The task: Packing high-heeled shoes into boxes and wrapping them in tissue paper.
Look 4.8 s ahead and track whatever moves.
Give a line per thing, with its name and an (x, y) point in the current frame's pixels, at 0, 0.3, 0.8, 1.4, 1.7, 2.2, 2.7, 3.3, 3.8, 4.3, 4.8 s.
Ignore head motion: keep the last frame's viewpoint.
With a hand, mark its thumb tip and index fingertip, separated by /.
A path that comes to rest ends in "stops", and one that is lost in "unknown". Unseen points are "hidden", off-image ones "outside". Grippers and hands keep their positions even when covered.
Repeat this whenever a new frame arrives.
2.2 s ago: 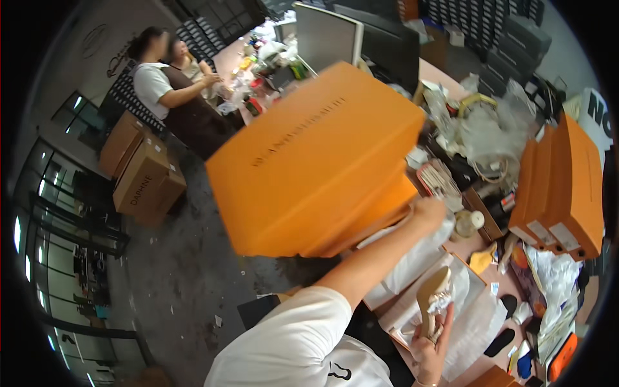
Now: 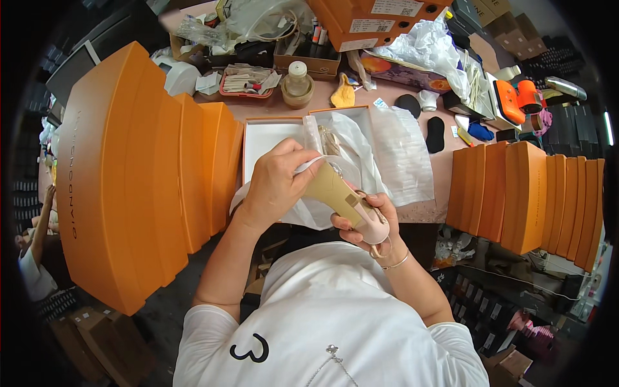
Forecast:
pink high-heeled sandal: (343, 198) (353, 215) (345, 213) hidden hidden hidden hidden hidden hidden hidden hidden
pink high-heeled sandal: (331, 143) (331, 143) (331, 143) (331, 143) (331, 143) (331, 143) (331, 143) (331, 143) (351, 166) (278, 115) (341, 158)
white shoe dust bag: (295, 205) (290, 178) (310, 203) (334, 154) (338, 162) (342, 201) (319, 184) (421, 214) (442, 218) (354, 162) (354, 147)
white shoe dust bag: (356, 150) (356, 150) (356, 150) (356, 150) (356, 150) (356, 150) (356, 150) (356, 150) (357, 147) (333, 86) (301, 126)
left hand: (317, 164)/(317, 155) (321, 192)/(325, 176) (319, 170)/(319, 163) (357, 240)/(380, 226) (366, 237)/(382, 224) (371, 265)/(396, 258) (261, 189)/(284, 173) (350, 197)/(361, 172) (341, 159)/(342, 159) (288, 119)/(292, 109) (315, 183)/(334, 173)
right hand: (370, 195)/(336, 178) (360, 193)/(328, 189) (363, 199)/(331, 194) (337, 162)/(328, 141) (338, 175)/(328, 152) (348, 189)/(339, 165) (300, 182)/(299, 154) (432, 216)/(419, 202) (452, 224)/(443, 207) (357, 185)/(359, 170) (331, 204)/(336, 176)

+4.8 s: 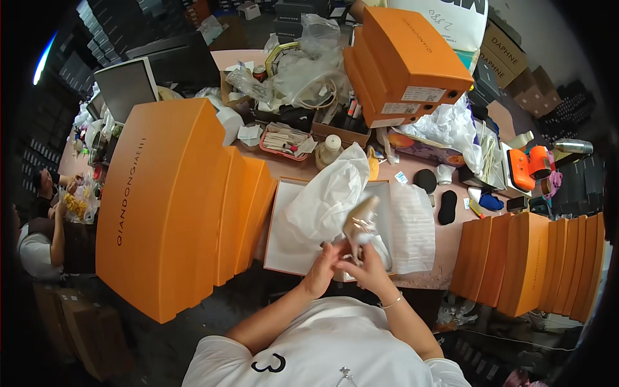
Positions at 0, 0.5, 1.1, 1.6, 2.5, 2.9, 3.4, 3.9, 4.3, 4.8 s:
pink high-heeled sandal: (359, 227) (393, 258) (370, 262) (380, 266) (377, 273) (380, 283) (383, 285) hidden hidden hidden
white shoe dust bag: (329, 193) (329, 191) (345, 200) (359, 226) (382, 234) (385, 245) (390, 250) (455, 247) (442, 257) (441, 260)
left hand: (334, 245)/(351, 238) (304, 235)/(315, 216) (305, 202)/(316, 180) (318, 214)/(330, 198) (353, 225)/(353, 219) (353, 233)/(354, 225) (356, 238)/(359, 229) (413, 307)/(439, 294) (397, 314)/(397, 308) (334, 265)/(335, 270)
right hand: (344, 265)/(353, 241) (388, 285)/(384, 263) (373, 271)/(359, 252) (394, 251)/(364, 252) (390, 264)/(360, 263) (390, 280)/(356, 271) (395, 286)/(358, 274) (434, 262)/(424, 252) (429, 260)/(430, 256) (382, 263)/(386, 250)

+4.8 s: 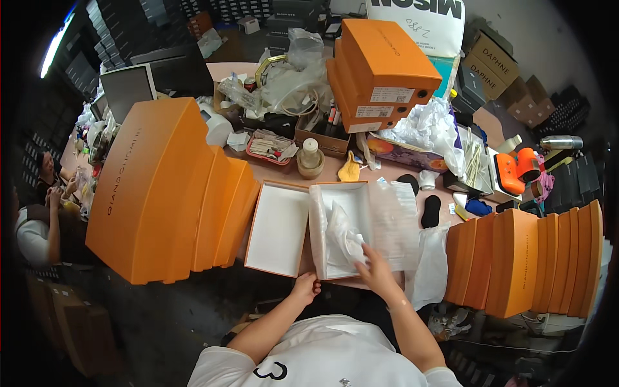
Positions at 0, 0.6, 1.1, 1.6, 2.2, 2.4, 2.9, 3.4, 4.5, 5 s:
white shoe dust bag: (343, 237) (342, 239) (341, 240) (335, 237) (349, 237) (352, 239) (360, 237) (363, 233) hidden hidden
white shoe dust bag: (427, 266) (427, 266) (427, 266) (427, 266) (427, 266) (427, 266) (427, 266) (427, 266) (427, 266) (415, 265)
white foam wrapping sheet: (390, 224) (371, 231) (374, 226) (353, 229) (353, 229) (353, 229) (353, 229) (353, 229) (357, 234) (349, 237)
left hand: (315, 270)/(316, 274) (330, 288)/(328, 286) (291, 248)/(294, 238) (284, 292)/(285, 290) (285, 313)/(285, 319) (325, 303)/(322, 312) (324, 246)/(327, 240) (336, 256)/(340, 247) (335, 261)/(335, 244) (335, 262)/(334, 231)
right hand: (359, 264)/(364, 252) (344, 260)/(344, 253) (348, 283)/(349, 266) (327, 272)/(326, 263) (354, 265)/(353, 251) (335, 288)/(329, 278) (343, 291)/(338, 275) (365, 291)/(364, 279) (360, 280)/(362, 275) (431, 297)/(431, 292)

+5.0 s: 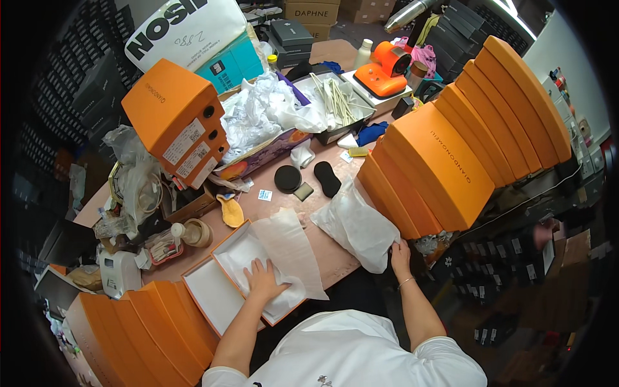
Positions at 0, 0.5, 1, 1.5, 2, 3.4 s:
white shoe dust bag: (358, 227) (359, 227) (360, 224) (281, 290) (257, 261) hidden
white foam wrapping sheet: (280, 256) (279, 259) (279, 259) (279, 259) (279, 259) (250, 277)
left hand: (288, 284)/(266, 261) (280, 264)/(278, 252) (306, 274)/(303, 260) (289, 309)/(283, 284) (239, 264)/(232, 257) (252, 345)/(254, 335)
right hand: (394, 242)/(391, 238) (372, 206)/(376, 189) (364, 197)/(365, 199) (306, 356)/(304, 351) (278, 289)/(279, 261) (288, 285)/(278, 266)

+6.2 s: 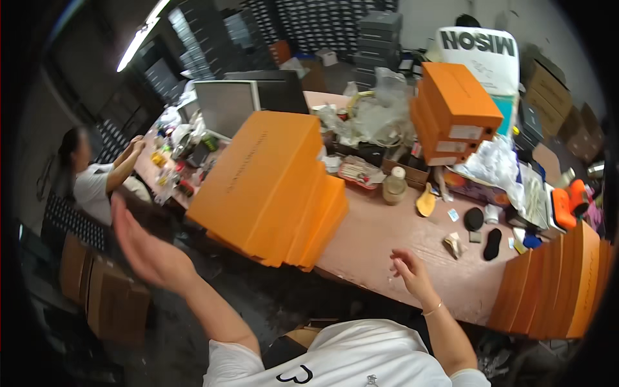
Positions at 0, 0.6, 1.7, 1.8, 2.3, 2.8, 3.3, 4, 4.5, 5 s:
orange shoebox lid: (250, 174) (398, 261) (370, 241) stops
orange shoebox base: (292, 198) (391, 318) (416, 268) stops
white foam wrapping sheet: hidden hidden (398, 251) (397, 262) (409, 270) (419, 256) (465, 272) (454, 275) (357, 242) (349, 242)
shoe wrapped in white bag: hidden hidden (424, 257) (424, 257) (448, 261) (470, 264) hidden hidden (465, 274) (465, 274)
shoe wrapped in white bag: hidden hidden hidden hidden hidden (406, 293) (413, 255) (355, 243) (350, 244) (350, 244)
left hand: (131, 220)/(120, 198) (372, 296)/(369, 274) (399, 276)/(396, 258) (379, 272)/(373, 255) (384, 299)/(398, 278) (389, 267)/(394, 260) (422, 300)/(429, 279) (353, 249)/(344, 223) (331, 246)/(327, 235) (372, 285)/(375, 268)
right hand: (396, 262)/(393, 254) (417, 285)/(423, 269) (395, 280)/(394, 265) (423, 278)/(424, 264) (422, 271)/(425, 257) (455, 281)/(462, 271) (465, 288)/(464, 281) (459, 297)/(462, 288) (375, 286)/(378, 276) (409, 284)/(417, 269)

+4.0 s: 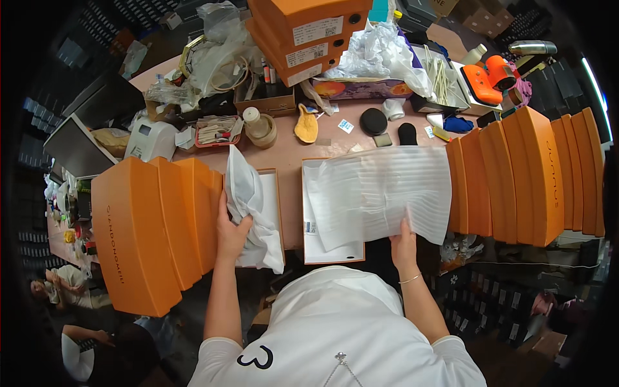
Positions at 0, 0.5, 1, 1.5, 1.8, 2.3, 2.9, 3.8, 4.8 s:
white foam wrapping sheet: (382, 196) (252, 206) (250, 203) (321, 203) (338, 209) (342, 208) (335, 205) (321, 207) (339, 240)
shoe wrapped in white bag: hidden (395, 192) (395, 192) (395, 192) (395, 192) (395, 192) (395, 192) (396, 192) (306, 186)
left hand: (252, 216)/(230, 190) (226, 227)/(216, 216) (293, 243)/(287, 222) (327, 237)/(332, 215) (335, 235)/(338, 216) (334, 224)/(335, 205) (301, 207)/(299, 204) (328, 230)/(327, 209) (303, 232)/(299, 213)
right hand: (398, 222)/(398, 208) (294, 248)/(293, 234) (336, 217)/(338, 199) (420, 197)/(421, 187) (424, 215)/(428, 206) (366, 205)/(365, 187) (368, 220)/(380, 184) (380, 204)/(401, 183) (332, 201)/(339, 193)

